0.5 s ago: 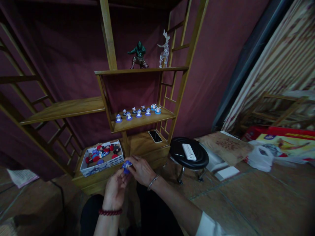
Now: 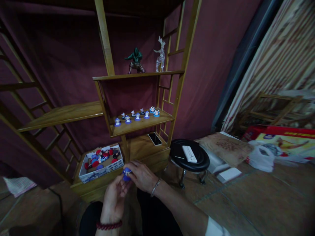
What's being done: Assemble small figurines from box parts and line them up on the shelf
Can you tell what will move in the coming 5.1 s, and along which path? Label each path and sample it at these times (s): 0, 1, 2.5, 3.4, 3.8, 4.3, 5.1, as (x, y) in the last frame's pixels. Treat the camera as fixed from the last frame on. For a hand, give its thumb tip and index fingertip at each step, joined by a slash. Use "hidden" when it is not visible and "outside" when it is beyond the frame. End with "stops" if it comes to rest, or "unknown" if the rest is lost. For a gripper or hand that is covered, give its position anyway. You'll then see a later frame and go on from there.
small purple and white figurine on a round base: (127, 174) (127, 170) (129, 161) (127, 135) (124, 128) (122, 124) (120, 124)
left hand: (124, 176)/(126, 174) (125, 176)/(126, 172) (128, 170)/(127, 164) (125, 143)/(124, 138) (125, 137)/(123, 133) (125, 135)/(123, 128) (122, 134)/(119, 126)
right hand: (127, 173)/(123, 171) (128, 173)/(124, 165) (129, 163)/(127, 156) (128, 137)/(125, 131) (125, 129)/(123, 124) (123, 126)/(120, 120) (121, 127)/(119, 122)

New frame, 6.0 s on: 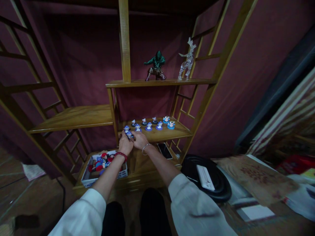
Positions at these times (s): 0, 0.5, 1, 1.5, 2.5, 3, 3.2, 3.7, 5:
left hand: (132, 140)/(128, 130) (131, 139)/(129, 131) (130, 137)/(128, 131) (130, 136)/(127, 130) (129, 142)/(127, 133) (128, 141)/(126, 133) (128, 142)/(126, 133) (129, 144)/(127, 133) (129, 152)/(132, 141)
right hand: (131, 138)/(130, 137) (131, 138)/(130, 137) (132, 140)/(129, 137) (133, 140)/(129, 137) (131, 141)/(128, 133) (130, 141)/(128, 133) (131, 139)/(129, 133) (129, 139)/(128, 136) (142, 137)/(138, 136)

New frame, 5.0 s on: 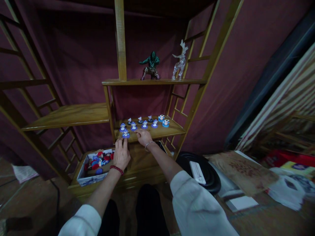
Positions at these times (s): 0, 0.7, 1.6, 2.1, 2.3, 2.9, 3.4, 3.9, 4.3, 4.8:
left hand: (126, 149)/(128, 138) (126, 149)/(129, 137) (125, 149)/(128, 137) (126, 150)/(128, 138) (125, 148)/(126, 136) (124, 149)/(124, 136) (125, 150)/(125, 136) (125, 150)/(125, 137) (124, 156)/(126, 141) (123, 167)/(126, 155)
right hand: (138, 134)/(134, 133) (138, 133)/(135, 132) (140, 135)/(136, 132) (138, 139)/(132, 138) (136, 138)/(131, 133) (130, 138)/(128, 130) (130, 138)/(128, 131) (130, 138)/(128, 132) (131, 139)/(130, 132) (129, 158)/(125, 150)

